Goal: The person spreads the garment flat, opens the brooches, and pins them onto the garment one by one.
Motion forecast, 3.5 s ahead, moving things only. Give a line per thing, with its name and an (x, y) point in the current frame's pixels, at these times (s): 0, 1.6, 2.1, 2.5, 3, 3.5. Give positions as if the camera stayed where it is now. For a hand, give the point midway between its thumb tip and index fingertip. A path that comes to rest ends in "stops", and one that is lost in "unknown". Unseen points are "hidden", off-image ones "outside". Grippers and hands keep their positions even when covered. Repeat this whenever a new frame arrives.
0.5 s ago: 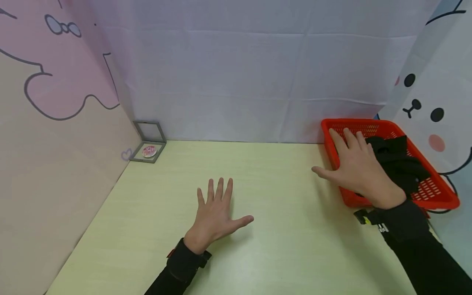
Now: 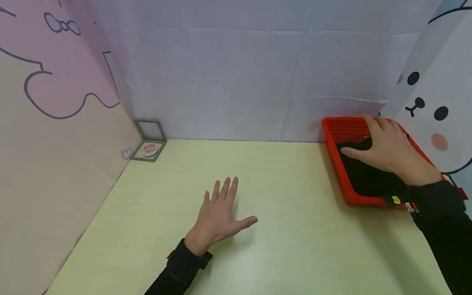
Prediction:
black button-up shirt: (369, 175) (368, 170) (370, 171) (370, 170) (369, 170) (366, 159)
right hand: (353, 133) (370, 163) (375, 161) unknown

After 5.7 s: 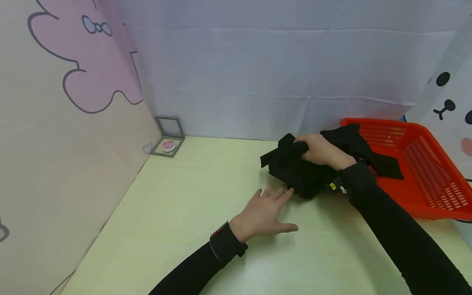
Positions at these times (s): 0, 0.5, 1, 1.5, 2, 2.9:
black button-up shirt: (317, 168) (322, 167) (321, 172) (325, 173) (326, 172) hidden
left hand: (294, 208) (270, 193) unknown
right hand: (295, 151) (292, 169) (320, 171) (357, 140) (352, 155) unknown

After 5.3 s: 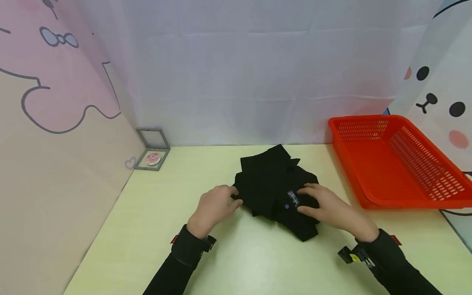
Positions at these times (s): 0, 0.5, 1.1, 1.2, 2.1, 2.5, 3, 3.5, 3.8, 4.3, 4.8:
black button-up shirt: (274, 188) (280, 192) (283, 195) (284, 195) (274, 190) (269, 190) (275, 193) (275, 194) (274, 195) (265, 207) (255, 202)
left hand: (240, 200) (263, 195) (255, 196) (250, 199) (203, 200) (227, 205) (254, 201) (252, 214) (246, 220) (227, 243) (219, 219)
right hand: (296, 202) (287, 209) (295, 235) (295, 233) (317, 211) (308, 210) (325, 228) (318, 231) (315, 225) (304, 228) (299, 191)

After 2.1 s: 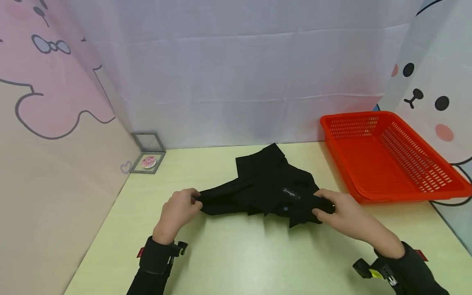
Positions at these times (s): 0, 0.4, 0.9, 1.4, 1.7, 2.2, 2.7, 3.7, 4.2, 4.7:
black button-up shirt: (268, 188) (264, 188) (269, 191) (269, 192) (268, 193) (259, 205) (249, 200) (251, 198) stops
left hand: (199, 201) (223, 205) (249, 199) (247, 212) (241, 219) (223, 241) (213, 218) (234, 183) (251, 214) (246, 217)
right hand: (310, 207) (301, 206) (319, 224) (312, 227) (308, 221) (297, 224) (291, 188) (285, 167) (292, 202) (289, 217)

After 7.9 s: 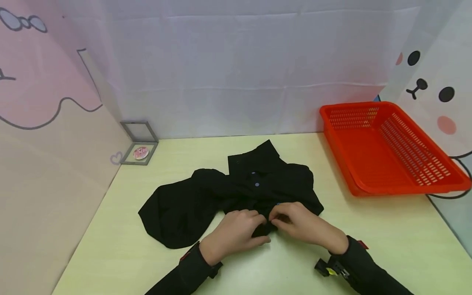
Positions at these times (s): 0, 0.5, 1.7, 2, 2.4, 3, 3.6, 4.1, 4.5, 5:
left hand: (264, 233) (241, 216) (222, 212) (201, 193) (170, 168) (202, 191) (237, 209) (255, 224) (247, 231) (244, 241)
right hand: (271, 223) (281, 204) (275, 204) (284, 208) (284, 212) (289, 223) (286, 199) (307, 172) (302, 177) (290, 201)

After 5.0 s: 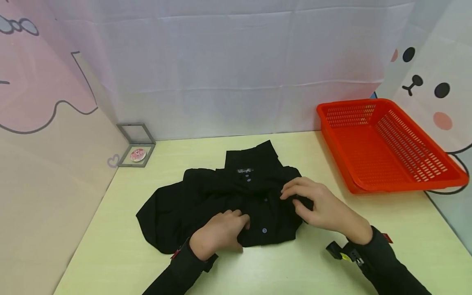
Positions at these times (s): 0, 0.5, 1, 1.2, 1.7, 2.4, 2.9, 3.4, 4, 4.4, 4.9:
black button-up shirt: (236, 197) (236, 196) (237, 196) (238, 196) (239, 199) (237, 196) (238, 196) (238, 194) (240, 186) (239, 187) (236, 197)
left hand: (243, 241) (239, 235) (232, 225) (228, 213) (235, 203) (246, 228) (244, 224) (231, 210) (211, 192) (197, 183) (201, 198)
right hand: (288, 202) (277, 236) (283, 220) (286, 206) (280, 200) (268, 226) (263, 254) (293, 238) (312, 185) (322, 171) (287, 194)

